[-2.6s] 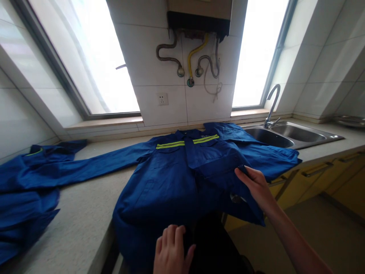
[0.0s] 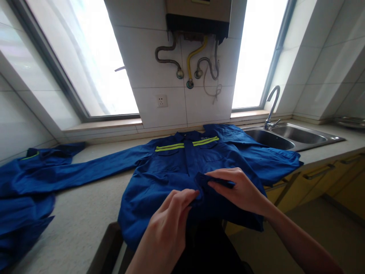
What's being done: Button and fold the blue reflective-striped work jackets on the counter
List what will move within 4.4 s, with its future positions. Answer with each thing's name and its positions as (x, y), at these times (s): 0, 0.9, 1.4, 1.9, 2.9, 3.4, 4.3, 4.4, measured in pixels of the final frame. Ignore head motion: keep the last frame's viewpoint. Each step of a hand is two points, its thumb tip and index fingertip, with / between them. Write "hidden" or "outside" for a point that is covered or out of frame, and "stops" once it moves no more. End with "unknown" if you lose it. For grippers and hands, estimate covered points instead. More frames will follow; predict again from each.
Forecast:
blue work jacket with reflective chest stripes: (184, 177) (185, 176) (185, 175) (186, 174) (187, 171) (186, 171) (187, 182) (187, 185)
left hand: (188, 208)/(195, 192) (195, 212)/(206, 201) (198, 205)/(205, 199) (200, 204)/(208, 201) (196, 194)/(203, 190) (194, 197)/(195, 202) (188, 172)/(190, 169) (184, 163)/(180, 157)
right hand: (210, 184)/(201, 178) (215, 190)/(199, 185) (215, 196)/(200, 190) (215, 198)/(202, 191) (208, 192)/(203, 189) (204, 198)/(206, 199) (221, 220)/(201, 202) (206, 189)/(195, 175)

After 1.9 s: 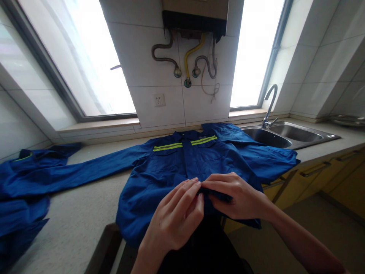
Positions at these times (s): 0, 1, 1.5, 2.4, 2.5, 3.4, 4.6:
blue work jacket with reflective chest stripes: (182, 174) (184, 171) (184, 171) (184, 182) (184, 185) (185, 177) (182, 167)
left hand: (197, 204)/(206, 201) (194, 194)/(201, 189) (192, 197)/(192, 201) (186, 171)/(188, 169) (182, 162)/(177, 156) (170, 146)/(171, 142) (177, 141)/(177, 138)
right hand: (212, 198)/(199, 191) (205, 192)/(200, 189) (202, 198)/(203, 199) (219, 219)/(199, 202) (204, 188)/(193, 175) (188, 140)/(190, 137) (188, 133)/(189, 132)

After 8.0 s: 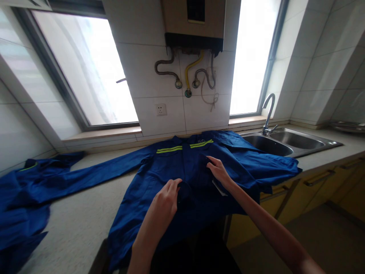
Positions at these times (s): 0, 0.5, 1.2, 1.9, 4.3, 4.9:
blue work jacket with reflective chest stripes: (184, 181) (186, 175) (190, 184) (193, 186) (186, 182) (186, 185)
left hand: (179, 188)/(184, 180) (185, 185)/(193, 185) (193, 177)/(196, 176) (194, 177)/(197, 178) (129, 235)/(141, 215) (170, 155)/(173, 153)
right hand: (208, 165)/(202, 162) (201, 169)/(197, 164) (205, 173)/(196, 170) (202, 178)/(198, 174) (272, 204)/(263, 200) (203, 152)/(199, 149)

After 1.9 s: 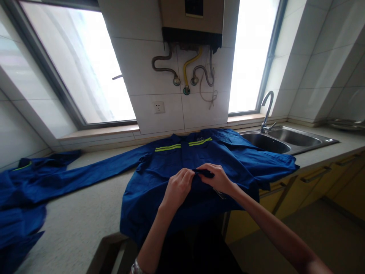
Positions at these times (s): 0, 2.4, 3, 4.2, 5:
blue work jacket with reflective chest stripes: (191, 184) (184, 180) stops
left hand: (192, 175)/(196, 176) (127, 234)/(139, 213) (168, 154)/(171, 151) (163, 154)/(166, 153) (163, 157)/(167, 157)
right hand: (200, 176)/(197, 172) (270, 201)/(260, 196) (201, 150)/(198, 147) (203, 151)/(200, 150) (203, 151)/(200, 150)

